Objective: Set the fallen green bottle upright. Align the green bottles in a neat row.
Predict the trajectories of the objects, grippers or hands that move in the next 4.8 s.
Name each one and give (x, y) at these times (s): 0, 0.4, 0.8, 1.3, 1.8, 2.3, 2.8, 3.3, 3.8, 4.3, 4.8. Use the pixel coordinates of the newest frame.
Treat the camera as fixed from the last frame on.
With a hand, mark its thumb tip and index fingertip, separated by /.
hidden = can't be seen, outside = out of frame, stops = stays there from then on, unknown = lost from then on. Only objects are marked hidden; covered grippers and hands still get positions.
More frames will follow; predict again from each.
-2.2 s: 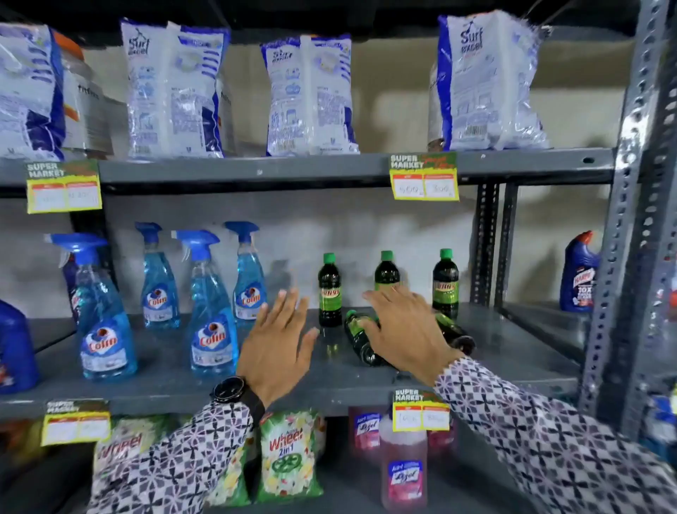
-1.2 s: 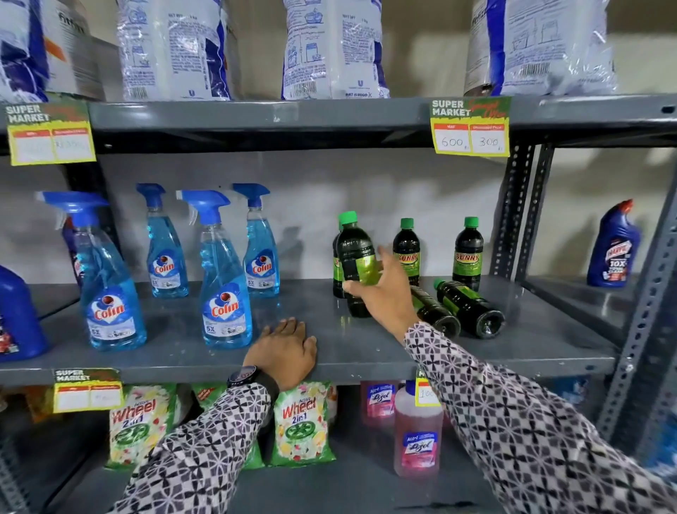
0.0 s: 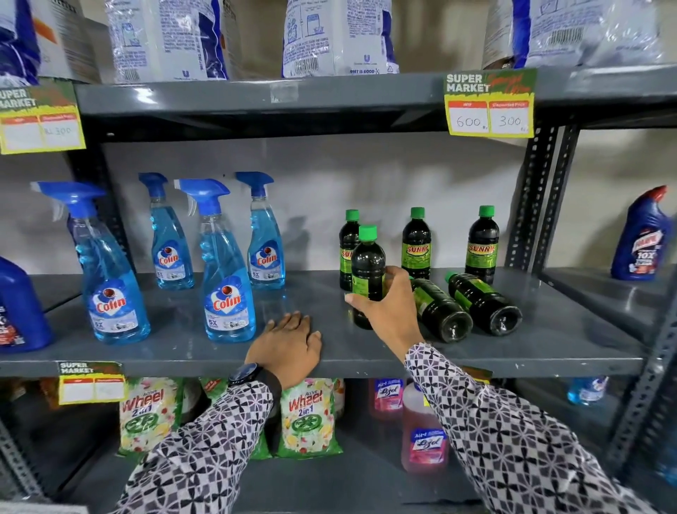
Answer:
dark Sunny bottle with green cap: (368, 279) (368, 278) (369, 279) (367, 282) (369, 295) stops
dark Sunny bottle with green cap: (439, 309) (439, 309) (439, 309) (439, 309) (439, 309) (435, 310) (433, 260) (429, 278) stops
left hand: (314, 332)/(306, 315) (314, 332)/(306, 315) (314, 331)/(306, 315) (314, 331)/(306, 315) (314, 332)/(305, 319) (334, 327)/(321, 317) (337, 327)/(324, 312) stops
right hand: (349, 297)/(381, 274) (350, 298)/(382, 280) (352, 299)/(381, 275) (356, 305)/(372, 282) (361, 323)/(367, 287) (411, 309)/(433, 297) (409, 276)/(440, 265) (409, 299)/(436, 267) (419, 304)/(439, 271) (412, 304)/(434, 274) (416, 303)/(434, 280)

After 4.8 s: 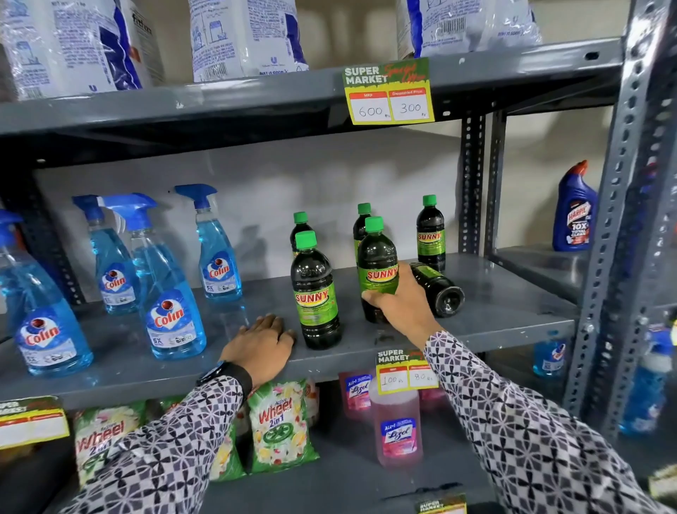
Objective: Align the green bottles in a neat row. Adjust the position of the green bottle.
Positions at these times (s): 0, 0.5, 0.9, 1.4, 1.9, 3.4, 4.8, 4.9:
dark Sunny bottle with green cap: (378, 271) (395, 281) stops
dark Sunny bottle with green cap: (436, 289) (436, 289) (436, 289) (437, 293) (461, 248) (458, 261) (481, 273) (481, 273)
left hand: (289, 330)/(281, 316) (289, 331)/(280, 315) (289, 331)/(282, 317) (290, 329)/(283, 316) (289, 330)/(283, 318) (286, 334)/(280, 319) (307, 336)/(308, 305) (307, 330)/(307, 303)
right hand: (365, 295)/(381, 271) (381, 309)/(395, 277) (418, 277)/(434, 254) (414, 286)/(430, 285) (435, 270)/(474, 247) (438, 293)/(461, 264) (335, 330)/(348, 283) (324, 329)/(342, 280)

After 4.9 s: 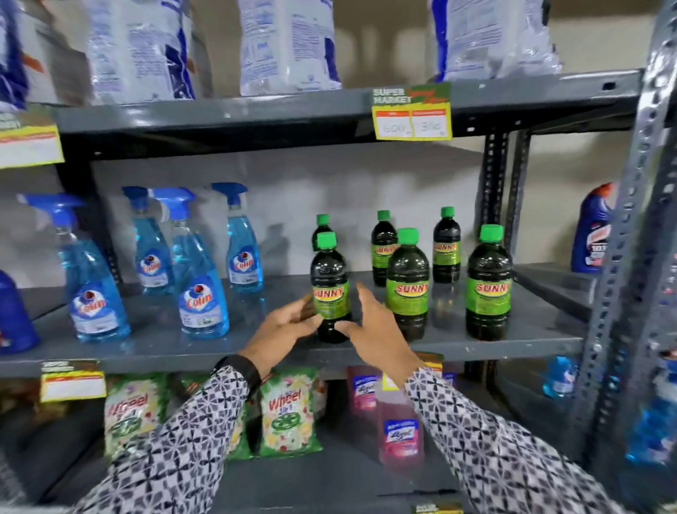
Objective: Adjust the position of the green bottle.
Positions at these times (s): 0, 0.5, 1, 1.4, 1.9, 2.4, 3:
left hand: (319, 323)/(322, 299) (316, 326)/(311, 301) (307, 318)/(300, 298) (400, 322)/(374, 285) (401, 327)/(392, 288) (466, 329)/(456, 294) (490, 305)/(481, 281)
right hand: (336, 323)/(355, 280) (336, 333)/(343, 295) (340, 331)/(353, 283) (414, 324)/(427, 282) (415, 330)/(426, 288) (490, 316)/(517, 287) (494, 323)/(509, 282)

